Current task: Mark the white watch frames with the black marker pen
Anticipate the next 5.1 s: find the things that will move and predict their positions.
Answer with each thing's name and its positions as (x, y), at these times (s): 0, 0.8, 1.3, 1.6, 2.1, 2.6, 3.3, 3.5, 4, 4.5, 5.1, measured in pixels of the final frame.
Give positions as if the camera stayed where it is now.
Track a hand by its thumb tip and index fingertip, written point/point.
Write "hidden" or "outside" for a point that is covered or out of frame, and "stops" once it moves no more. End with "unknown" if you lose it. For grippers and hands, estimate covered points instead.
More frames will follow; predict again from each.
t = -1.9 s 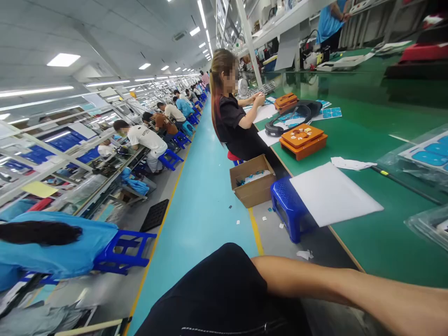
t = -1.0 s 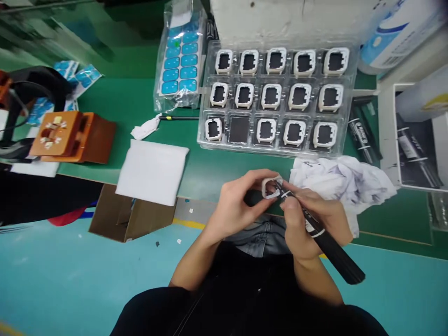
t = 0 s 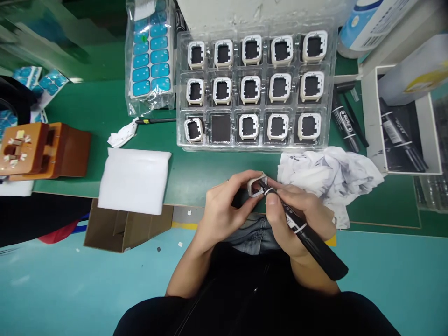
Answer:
black marker pen: (305, 232) (320, 233) (312, 234) (316, 237) (335, 232) (318, 227) (321, 228) (324, 235) (308, 228) (307, 226) (301, 231)
white watch frame: (257, 186) (257, 188) (257, 187) (258, 186) (246, 171) (220, 127) stops
white watch frame: (249, 127) (249, 127) (249, 127) (249, 127) (249, 127) (249, 127) (234, 139) (250, 174) (258, 185) stops
left hand: (261, 194)/(262, 176) (272, 206)/(262, 175) (273, 207)/(263, 175) (275, 212)/(263, 172) (253, 181)/(247, 150) (230, 135)/(232, 104) (241, 159)/(235, 125) (254, 188)/(251, 163) (262, 195)/(260, 175) stops
right hand: (265, 194)/(270, 196) (274, 199)/(273, 203) (268, 197)/(274, 195) (271, 202)/(278, 198) (289, 195)/(297, 196) (283, 194)/(291, 195) (287, 194)/(294, 195) (283, 199)/(294, 200) (268, 192)/(273, 197) (267, 190)/(272, 195) (266, 191)/(268, 196)

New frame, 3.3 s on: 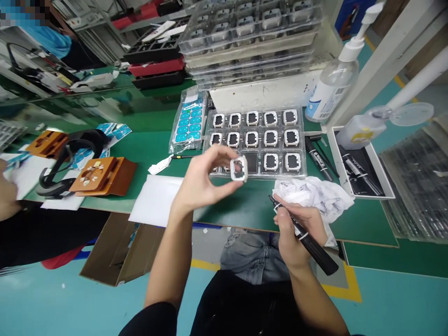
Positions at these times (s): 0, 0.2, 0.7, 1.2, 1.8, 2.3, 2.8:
black marker pen: (304, 236) (305, 240) (291, 232) (289, 231) (286, 235) (295, 232) (300, 239)
white watch frame: (239, 169) (250, 194) (256, 205) stops
left hand: (243, 182)/(239, 161) (253, 206)/(250, 186) (259, 213)/(257, 196) (260, 213)/(259, 196) (261, 212)/(259, 197) (264, 221)/(257, 197) (265, 222)/(258, 194)
right hand: (277, 209)/(283, 210) (274, 213)/(282, 214) (262, 207)/(265, 209) (262, 206)/(264, 208) (261, 207)/(262, 209) (264, 209)/(268, 213) (267, 217)/(270, 215)

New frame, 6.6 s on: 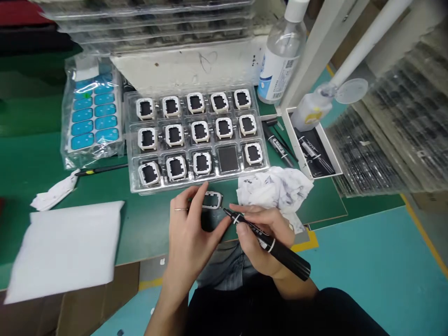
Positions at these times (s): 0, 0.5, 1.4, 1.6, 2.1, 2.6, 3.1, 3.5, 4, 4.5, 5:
black marker pen: (268, 244) (273, 244) (259, 246) (260, 246) (250, 255) (259, 246) (264, 246) (260, 247) (259, 246) (267, 243) (271, 246)
white watch frame: (211, 200) (217, 208) (213, 216) (212, 216) (212, 215) (213, 216) (213, 216) (216, 215) stops
left hand: (222, 210)/(211, 183) (221, 213)/(219, 194) (221, 218)/(224, 204) (220, 218)/(225, 205) (222, 219)/(226, 205) (223, 219)/(226, 205) (228, 224)/(222, 201) (227, 222)/(222, 203) (226, 220)/(225, 202) (227, 223)/(222, 201) (236, 233)/(221, 201)
right hand: (233, 227)/(242, 224) (239, 226)/(246, 223) (226, 220)/(224, 218) (225, 219)/(224, 220) (223, 223)/(215, 223) (225, 219)/(224, 222) (227, 226)/(228, 223) (225, 222)/(224, 222) (225, 218)/(224, 222) (227, 223)/(231, 224) (233, 228)/(237, 227)

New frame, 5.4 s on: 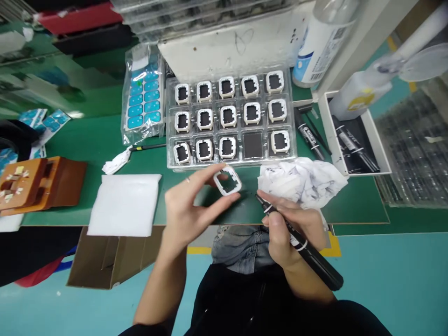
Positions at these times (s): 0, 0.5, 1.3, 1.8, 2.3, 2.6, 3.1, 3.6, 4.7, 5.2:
black marker pen: (301, 243) (294, 242) (313, 248) (316, 243) (288, 232) (287, 232) (285, 231) (275, 239) (288, 232) (286, 232)
white watch frame: (227, 181) (252, 145) hidden hidden (252, 146) stops
white watch frame: (280, 142) (280, 142) (284, 142) (245, 157) (240, 195) (242, 196) stops
left hand: (237, 191)/(229, 164) (263, 149)/(265, 131) (280, 141)/(281, 137) (253, 172)/(264, 145) (250, 205)/(246, 183) (249, 203)/(247, 186) (248, 202)/(247, 186) (245, 202)/(248, 186) (252, 206)/(247, 185) (249, 203)/(248, 187)
right hand: (267, 214)/(272, 216) (262, 212)/(268, 218) (295, 236)/(292, 228) (310, 230)/(304, 222) (253, 209)/(260, 209) (250, 205)/(255, 206) (250, 204)/(256, 205) (248, 204)/(245, 206) (250, 205)/(256, 205) (249, 203)/(254, 203)

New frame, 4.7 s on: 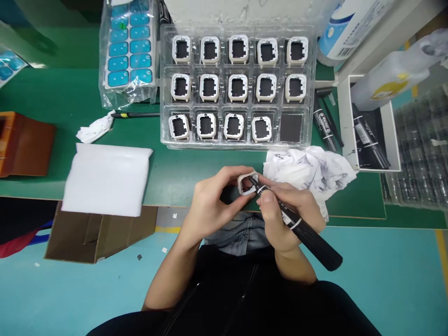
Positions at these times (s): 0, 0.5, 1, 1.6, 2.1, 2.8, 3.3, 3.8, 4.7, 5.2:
black marker pen: (298, 225) (296, 225) (301, 225) (305, 233) (321, 252) (311, 249) (306, 248) (304, 245) (302, 229) (293, 235)
white watch frame: (248, 183) (248, 184) (248, 184) (249, 183) (252, 177) (290, 130) stops
white watch frame: (181, 87) (181, 87) (181, 87) (181, 87) (181, 87) (181, 82) (176, 73) (245, 183) (251, 186) (251, 187)
left hand: (255, 194)/(253, 172) (253, 191)/(254, 174) (255, 194)/(255, 173) (263, 202)/(255, 171) (261, 188)/(258, 160) (203, 90)/(199, 83) (202, 97)/(179, 89) (253, 194)/(251, 177) (256, 196)/(254, 177) (252, 195)/(255, 177)
right hand: (257, 193)/(265, 193) (256, 191)/(263, 192) (261, 194)/(268, 200) (264, 204)/(271, 202) (306, 223)/(320, 223) unknown

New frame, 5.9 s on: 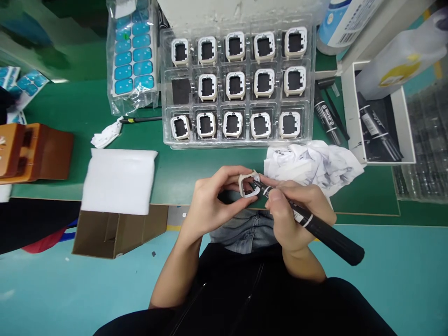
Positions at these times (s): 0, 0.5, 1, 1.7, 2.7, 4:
black marker pen: (309, 221) (306, 229) (304, 230) (301, 230) (307, 226) (300, 224)
white watch frame: (249, 184) (248, 183) (177, 113) hidden (177, 91) (177, 91)
white watch frame: (207, 87) (207, 87) (207, 87) (207, 87) (251, 181) (251, 183)
left hand: (261, 199)/(253, 175) (256, 195)/(252, 176) (199, 131)/(181, 102) (222, 107)/(211, 85) (256, 190)/(254, 170) (252, 188)/(255, 173)
right hand: (267, 192)/(271, 197) (263, 200)/(267, 203) unknown

